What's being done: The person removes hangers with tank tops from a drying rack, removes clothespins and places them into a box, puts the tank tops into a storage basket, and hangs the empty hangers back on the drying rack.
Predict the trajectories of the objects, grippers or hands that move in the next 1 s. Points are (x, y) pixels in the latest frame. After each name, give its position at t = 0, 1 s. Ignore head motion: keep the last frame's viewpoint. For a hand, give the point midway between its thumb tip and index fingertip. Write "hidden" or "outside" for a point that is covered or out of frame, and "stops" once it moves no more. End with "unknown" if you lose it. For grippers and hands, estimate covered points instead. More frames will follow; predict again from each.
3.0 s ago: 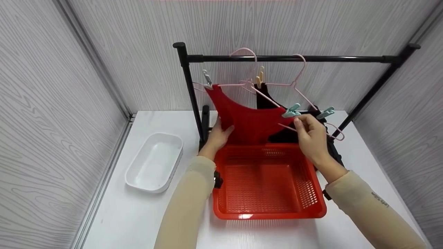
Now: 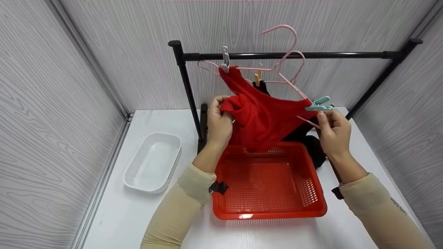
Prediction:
red tank top: (263, 118) (260, 128)
pink wire hanger: (276, 71) (274, 82)
gray clothespin: (226, 59) (223, 73)
left hand: (229, 98) (221, 134)

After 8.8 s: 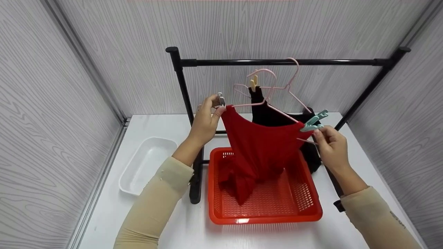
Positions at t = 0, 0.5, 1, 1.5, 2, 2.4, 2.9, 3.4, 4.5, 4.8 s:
gray clothespin: (221, 100) (218, 103) (217, 102) (212, 102) (204, 106) (192, 111) (174, 123) (165, 133) (161, 151) (162, 157)
left hand: (220, 99) (217, 99) (215, 98) (211, 100) (203, 105) (191, 110) (174, 119) (166, 129) (159, 151) (159, 157)

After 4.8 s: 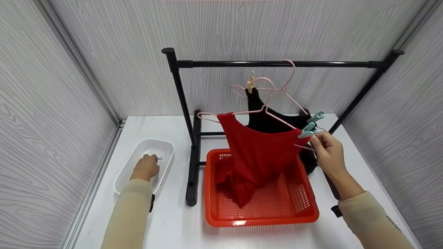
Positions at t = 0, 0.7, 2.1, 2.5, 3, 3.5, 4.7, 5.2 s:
gray clothespin: (159, 159) (160, 165) (154, 171) stops
left hand: (155, 159) (156, 166) (154, 154) (154, 143) (163, 132) (176, 122) (220, 114) (245, 118)

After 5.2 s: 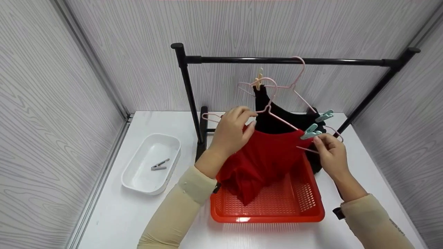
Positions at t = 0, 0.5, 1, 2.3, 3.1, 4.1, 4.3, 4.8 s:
red tank top: (262, 156) (266, 165) (268, 169) stops
teal clothespin: (311, 131) (310, 132) (310, 133) (310, 136) (307, 137) (308, 136) (307, 135) (298, 133)
left hand: (253, 115) (281, 119) (292, 123) (309, 131) (305, 132) (303, 133) (304, 132) (298, 129)

